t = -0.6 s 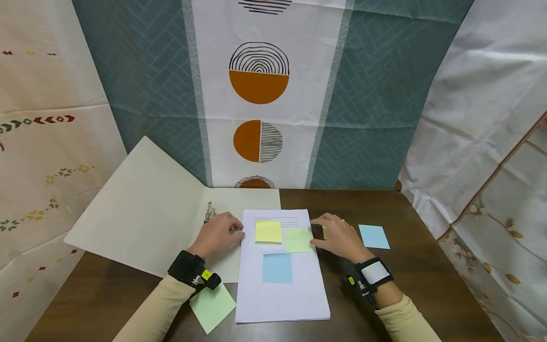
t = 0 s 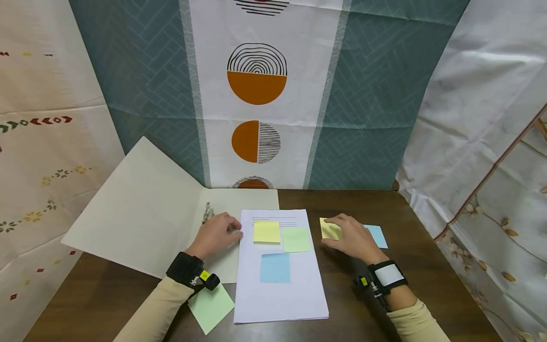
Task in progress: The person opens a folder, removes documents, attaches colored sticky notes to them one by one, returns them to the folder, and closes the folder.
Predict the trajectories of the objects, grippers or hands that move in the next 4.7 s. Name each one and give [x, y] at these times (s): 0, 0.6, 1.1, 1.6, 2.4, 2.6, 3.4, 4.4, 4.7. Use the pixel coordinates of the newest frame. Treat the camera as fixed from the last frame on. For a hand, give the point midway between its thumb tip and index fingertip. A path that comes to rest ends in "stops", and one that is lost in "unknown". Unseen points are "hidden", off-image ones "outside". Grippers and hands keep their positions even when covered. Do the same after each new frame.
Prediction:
blue sticky note pad: [376, 236] [376, 236] [367, 231] [366, 231] [362, 235] [362, 235] [367, 220] [348, 216] [343, 216]
right hand: [322, 232] [343, 232] [354, 231] [355, 231] [354, 236] [355, 236] [362, 218] [350, 200] [345, 201]

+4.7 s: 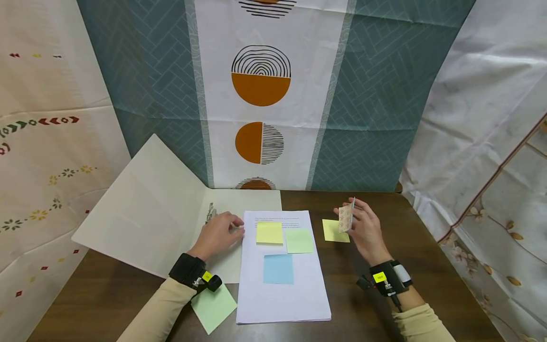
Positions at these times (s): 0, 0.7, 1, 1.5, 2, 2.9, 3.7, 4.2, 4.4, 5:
blue sticky note pad: [346, 217] [316, 212] [312, 212] [317, 211] [301, 214] [280, 220] [272, 225] [277, 230] [276, 229] [272, 225]
left hand: [240, 229] [263, 216] [264, 218] [264, 218] [276, 220] [271, 224] [263, 225] stops
right hand: [348, 203] [320, 200] [317, 200] [323, 205] [307, 207] [286, 211] [289, 218] [281, 229] [281, 229] [286, 218]

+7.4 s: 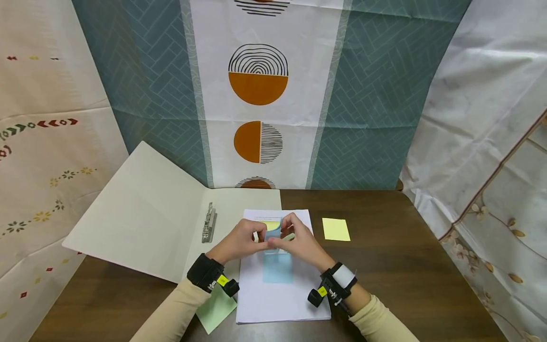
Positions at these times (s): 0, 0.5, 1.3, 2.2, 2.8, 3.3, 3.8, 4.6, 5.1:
blue sticky note pad: [273, 234] [272, 239] [269, 228] [266, 229] [261, 232] [257, 233] [242, 229] [221, 267] [212, 304]
single blue sticky note: hidden hidden [276, 224] [288, 229] [285, 232] [284, 233] [296, 229] stops
left hand: [264, 246] [261, 248] [260, 238] [253, 236] [249, 237] [244, 238] [229, 236] [206, 269] [200, 297]
right hand: [274, 236] [278, 235] [272, 232] [280, 230] [282, 233] [286, 239] [293, 231] stops

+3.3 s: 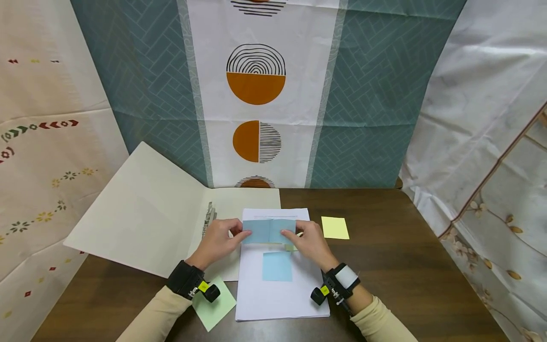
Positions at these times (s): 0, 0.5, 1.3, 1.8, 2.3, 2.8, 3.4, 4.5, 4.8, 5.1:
blue sticky note pad: [256, 232] [242, 228] [220, 263] [211, 298] [210, 297] [212, 297] [209, 306] stops
single blue sticky note: [283, 232] [295, 227] [296, 228] [297, 228] [297, 229] [297, 229] [297, 225] [286, 226] [281, 234] [278, 236]
left hand: [243, 237] [228, 235] [205, 268] [199, 295] [199, 296] [203, 290] [216, 265] [255, 233] [265, 230] [263, 230]
right hand: [284, 237] [292, 229] [294, 230] [296, 229] [295, 229] [295, 229] [298, 231] [291, 234] [286, 239] [285, 243]

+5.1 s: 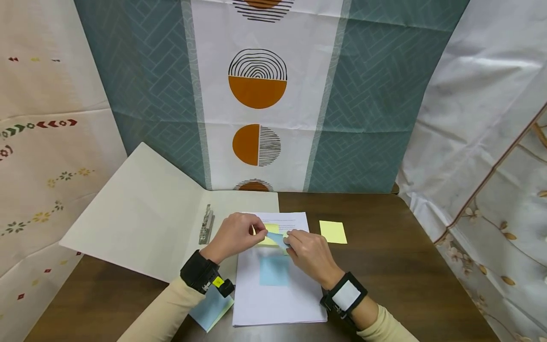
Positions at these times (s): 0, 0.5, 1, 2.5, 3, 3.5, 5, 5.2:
single blue sticky note: [277, 239] [275, 243] [275, 251] [302, 263] [303, 267] [303, 268] [301, 273] [299, 275]
left hand: [262, 234] [259, 233] [260, 234] [281, 255] [281, 259] [282, 261] [287, 270] [287, 271]
right hand: [284, 246] [281, 233] [285, 242] [310, 256] [309, 261] [309, 261] [305, 263] [299, 271]

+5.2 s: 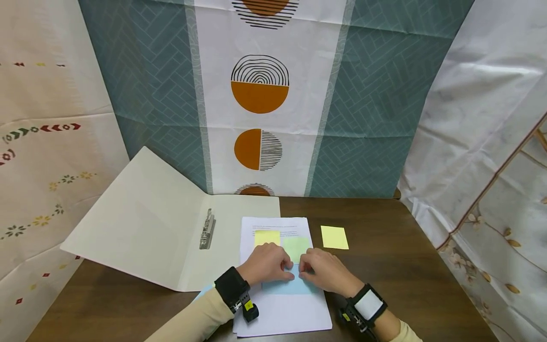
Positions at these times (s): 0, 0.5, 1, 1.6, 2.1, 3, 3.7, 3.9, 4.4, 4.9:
left hand: [288, 276] [291, 279] [291, 280] [291, 282] [290, 279] [242, 248] stops
right hand: [300, 276] [299, 279] [302, 278] [297, 275] [307, 274] [308, 273] [314, 246] [313, 243] [298, 230] [298, 237]

